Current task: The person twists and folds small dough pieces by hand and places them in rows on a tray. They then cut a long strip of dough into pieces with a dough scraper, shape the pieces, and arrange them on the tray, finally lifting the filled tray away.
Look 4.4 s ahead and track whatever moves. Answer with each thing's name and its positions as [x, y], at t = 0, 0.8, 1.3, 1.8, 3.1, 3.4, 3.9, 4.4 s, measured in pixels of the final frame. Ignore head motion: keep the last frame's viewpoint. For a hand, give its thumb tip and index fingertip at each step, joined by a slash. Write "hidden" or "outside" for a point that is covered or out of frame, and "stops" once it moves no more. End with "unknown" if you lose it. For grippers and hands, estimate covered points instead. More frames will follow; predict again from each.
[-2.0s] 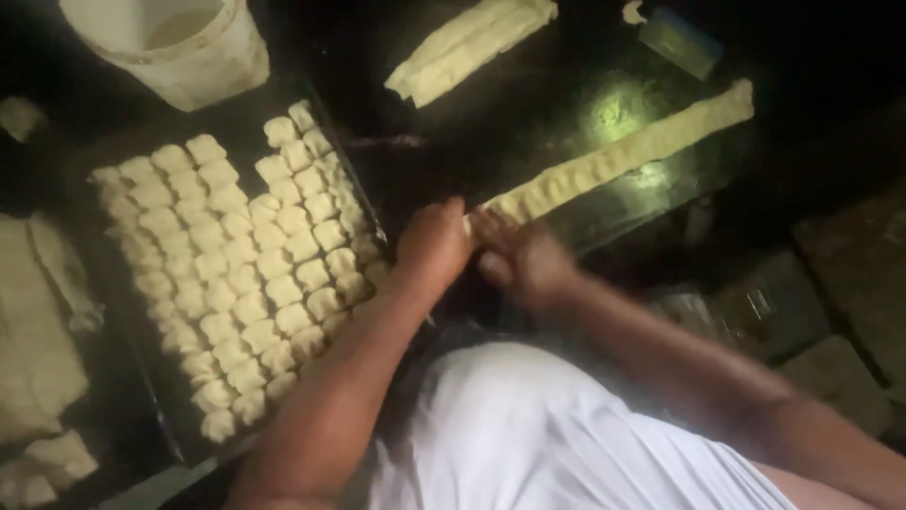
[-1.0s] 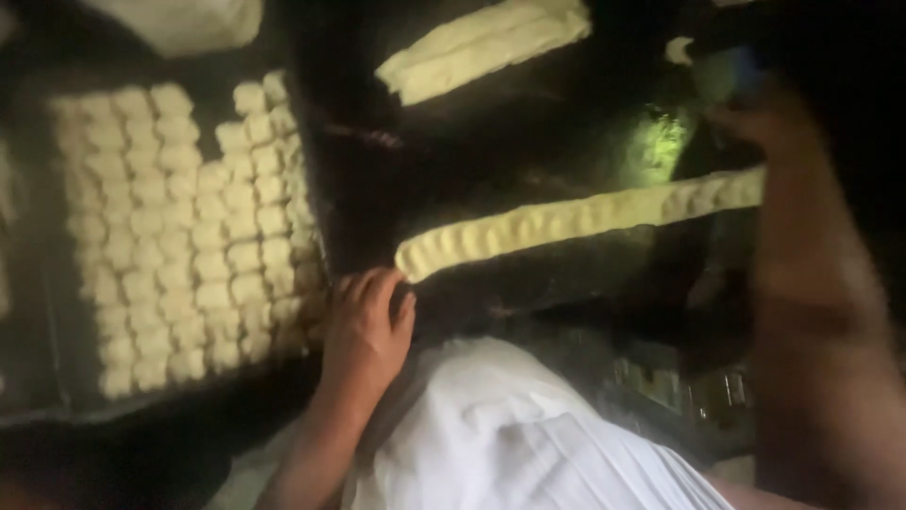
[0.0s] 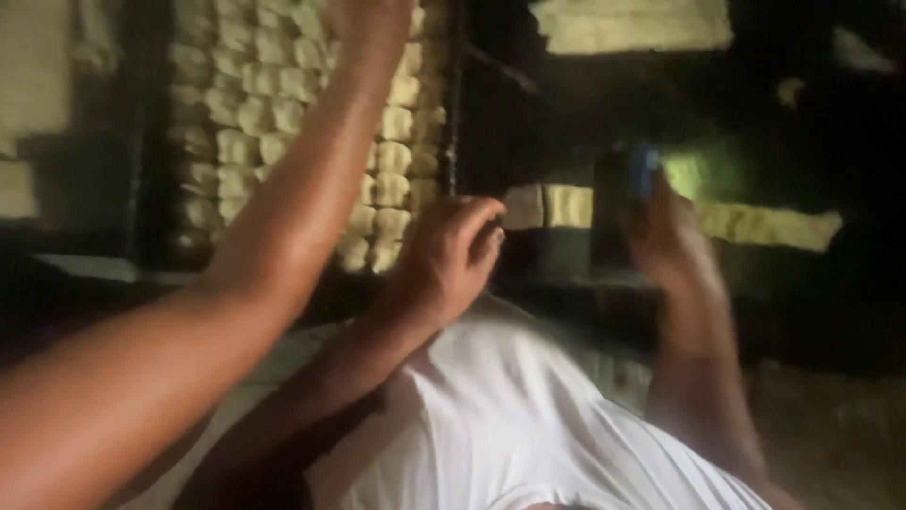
blue-handled dough scraper: [626, 187] [761, 199] [892, 213] [905, 237] hidden hidden hidden hidden
small square dough piece: [524, 207] [524, 207] [524, 207] [524, 207] [581, 232] [583, 241] [599, 247] [611, 256]
left hand: [498, 230]/[497, 203] [512, 213]/[510, 190] [509, 196]/[502, 173] [500, 196]/[491, 175] [592, 234]/[595, 228] [606, 252]/[605, 228] [616, 240]/[618, 230] [646, 274]/[637, 237]
right hand: [615, 214]/[632, 177] [770, 205]/[787, 194] [898, 224]/[905, 209] outside [626, 250]/[631, 232] [612, 236]/[610, 214] [625, 246]/[634, 240] [636, 240]/[647, 234]

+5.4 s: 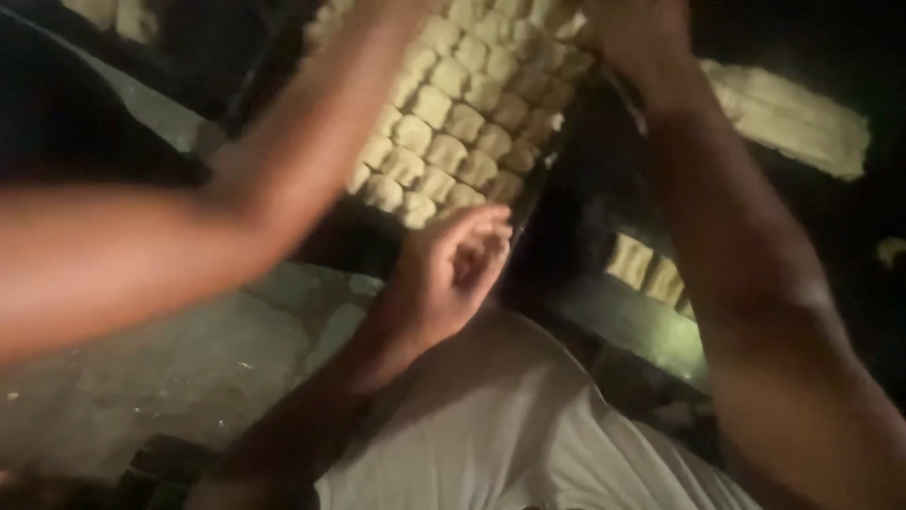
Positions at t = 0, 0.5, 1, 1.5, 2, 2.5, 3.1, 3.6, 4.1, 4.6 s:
small square dough piece: [630, 261] [630, 261] [643, 278] [610, 245] [626, 262] [622, 287] [652, 305] [616, 278] [608, 282] [615, 277]
left hand: [504, 247]/[499, 200] [500, 274]/[513, 251] [642, 304]/[644, 266] [619, 262]/[616, 260] [643, 290]/[651, 266] [628, 258]/[635, 266] [632, 307]/[610, 295] [605, 289]/[589, 266] [611, 271]/[616, 267] [607, 272]/[580, 203]
right hand: [562, 49]/[563, 36] [720, 62]/[696, 88] [658, 291]/[664, 281] [895, 266]/[845, 248] [635, 254]/[652, 227] [625, 294]/[634, 286] [696, 311]/[709, 304] [638, 282]/[634, 255] [614, 303]/[640, 279] [615, 279]/[609, 265]

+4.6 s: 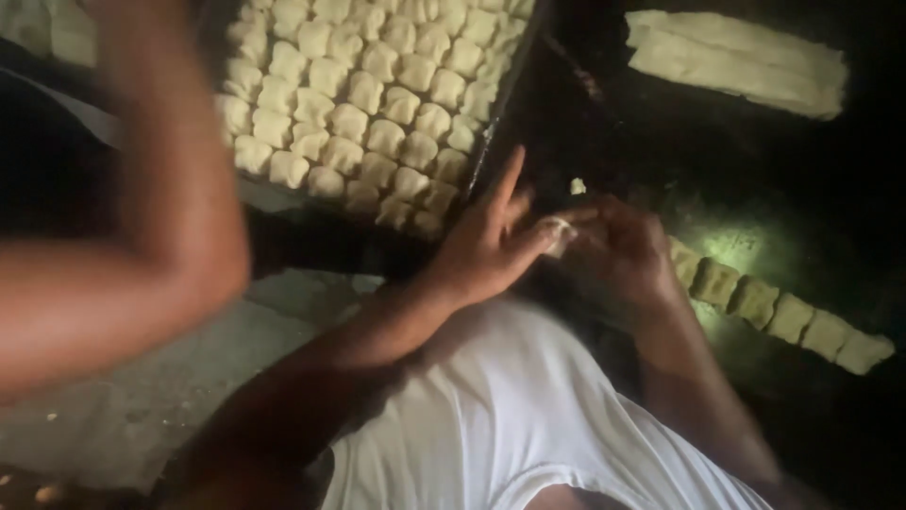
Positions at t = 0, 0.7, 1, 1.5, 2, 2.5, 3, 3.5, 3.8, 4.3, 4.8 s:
small square dough piece: [558, 235] [575, 53] outside hidden hidden hidden hidden hidden hidden hidden hidden
small square dough piece: [611, 237] [611, 237] [611, 237] [611, 237] [564, 227] [504, 229] [551, 241] [607, 209] [578, 210] [603, 223] [614, 240]
small dough end piece: [864, 353] [864, 353] [864, 353] [864, 353] [864, 353] [864, 353] [821, 377] [687, 311] [577, 256] [577, 256] hidden
left hand: [548, 230]/[517, 165] [439, 209]/[436, 176] [436, 211]/[434, 179] [528, 210]/[532, 189] [579, 240]/[582, 225] [545, 239]/[549, 218] [587, 251]/[593, 231] [625, 227]/[620, 207] [588, 214]/[592, 201] [633, 248]/[619, 239] [633, 232]/[630, 225]
right hand: [558, 237]/[551, 224] [594, 49]/[599, 40] outside [708, 229]/[708, 211] [642, 215]/[640, 202] [793, 321]/[809, 299] [818, 399]/[840, 401] [604, 277]/[602, 264] [606, 340]/[591, 323] [620, 233]/[634, 222] [634, 243]/[637, 234]

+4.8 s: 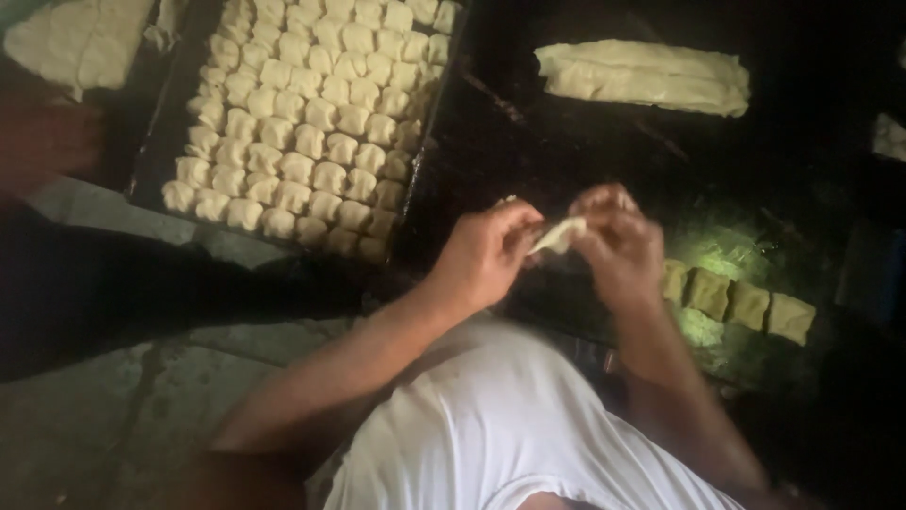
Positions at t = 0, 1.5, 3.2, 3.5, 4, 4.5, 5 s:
small square dough piece: [558, 235] [517, 205] [501, 1] hidden hidden hidden hidden
small dough end piece: hidden [541, 247] [562, 221] stops
left hand: [537, 225]/[536, 219] [499, 198]/[505, 190] [319, 243]/[301, 209] [321, 245]/[307, 215] [261, 265]/[247, 250] [203, 322]/[187, 314] [202, 320]/[182, 307]
right hand: [563, 234]/[564, 225] [567, 257]/[564, 228] [484, 3]/outside [487, 34]/[486, 24] outside outside [358, 109]/[336, 13]

